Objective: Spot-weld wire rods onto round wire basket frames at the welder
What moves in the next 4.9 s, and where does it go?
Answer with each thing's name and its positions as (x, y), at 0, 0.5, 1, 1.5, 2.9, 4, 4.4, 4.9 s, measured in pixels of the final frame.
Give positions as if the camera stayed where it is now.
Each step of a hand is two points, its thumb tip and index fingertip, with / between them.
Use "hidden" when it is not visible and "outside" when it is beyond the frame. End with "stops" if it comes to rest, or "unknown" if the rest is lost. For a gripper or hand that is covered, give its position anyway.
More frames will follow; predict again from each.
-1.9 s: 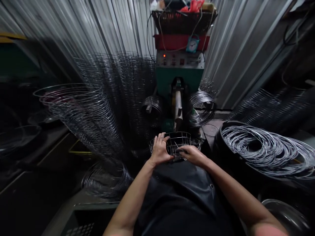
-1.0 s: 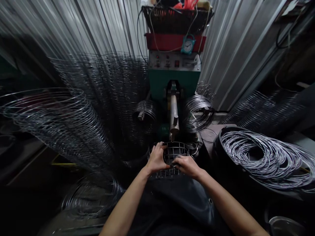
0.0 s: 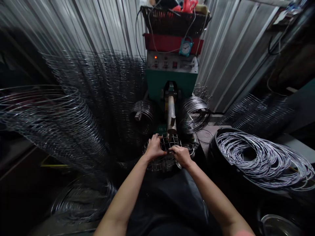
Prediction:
round wire basket frame: (165, 153) (165, 151) (163, 149) (166, 156) (165, 157) (170, 160) (169, 158) (169, 156)
left hand: (166, 154)/(163, 138) (167, 151)/(162, 136) (167, 146)/(162, 133) (169, 159)/(163, 142) (156, 168)/(147, 153) (166, 166)/(163, 147) (165, 161)/(163, 143) (166, 158)/(163, 141)
right hand: (171, 152)/(168, 151) (176, 157)/(176, 151) (194, 185)/(192, 184) (194, 193)/(192, 190) (186, 190)/(183, 188) (173, 166)/(169, 165) (171, 161)/(169, 160) (171, 157)/(169, 156)

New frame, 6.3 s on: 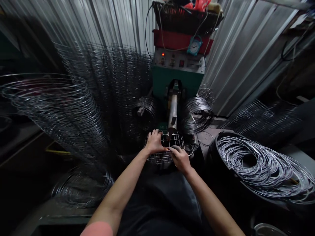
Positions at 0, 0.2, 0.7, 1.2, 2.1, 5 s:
left hand: (166, 148)/(163, 134) (165, 145)/(162, 131) (166, 141)/(162, 129) (141, 174)/(141, 167) (139, 176)/(135, 173) (148, 169)/(144, 160)
right hand: (171, 154)/(168, 149) (178, 177)/(173, 173) (181, 186)/(175, 182) outside outside (201, 184)/(201, 183)

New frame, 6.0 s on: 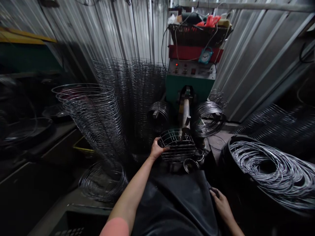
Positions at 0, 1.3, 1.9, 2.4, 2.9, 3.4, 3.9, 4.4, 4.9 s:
round wire basket frame: (177, 145) (179, 159) (180, 155) (181, 150) (180, 145) (184, 155) (184, 154) (181, 156) (176, 163)
handful of short wire rods: (216, 193) (181, 162) (182, 154) (186, 152) (202, 169) (215, 196) (213, 213) (215, 218) (190, 172)
left hand: (168, 148)/(161, 138) (176, 163)/(174, 145) (177, 155)/(176, 140) (178, 149)/(176, 136) (178, 144)/(172, 132) (179, 155)/(176, 140) (176, 158)/(169, 139) (171, 162)/(162, 146) (172, 170)/(172, 150)
right hand: (210, 190)/(207, 189) (183, 164)/(178, 161) (186, 157)/(180, 154) (184, 152)/(184, 146) (200, 168)/(199, 167) (207, 192)/(205, 191) (205, 209)/(203, 206) (206, 215)/(204, 211) (189, 177)/(185, 176)

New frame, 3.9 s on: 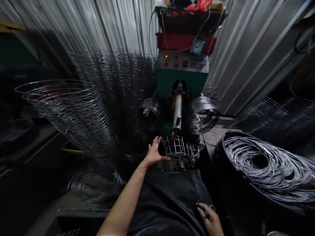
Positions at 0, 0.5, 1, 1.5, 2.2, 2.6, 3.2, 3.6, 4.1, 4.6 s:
round wire basket frame: (176, 154) (174, 156) (168, 166) (169, 163) (170, 156) (171, 156) (170, 156) (169, 152) (170, 145) (172, 155)
handful of short wire rods: (206, 212) (207, 218) (181, 175) (174, 166) (173, 156) (174, 157) (175, 156) (174, 149) (190, 178) (196, 205)
left hand: (168, 159)/(160, 139) (164, 163)/(154, 147) (164, 172)/(163, 151) (167, 168)/(166, 147) (167, 158)/(168, 141) (169, 158)/(168, 141) (169, 156)/(169, 140) (171, 149)/(168, 136) (170, 143)/(168, 131) (169, 154)/(168, 139)
right hand: (198, 210)/(196, 206) (199, 215)/(197, 211) (180, 180)/(176, 180) (172, 170)/(169, 164) (174, 159)/(170, 157) (176, 159)/(171, 157) (176, 157)/(171, 155) (175, 150)/(171, 147) (185, 176)/(184, 177) (189, 201)/(188, 207)

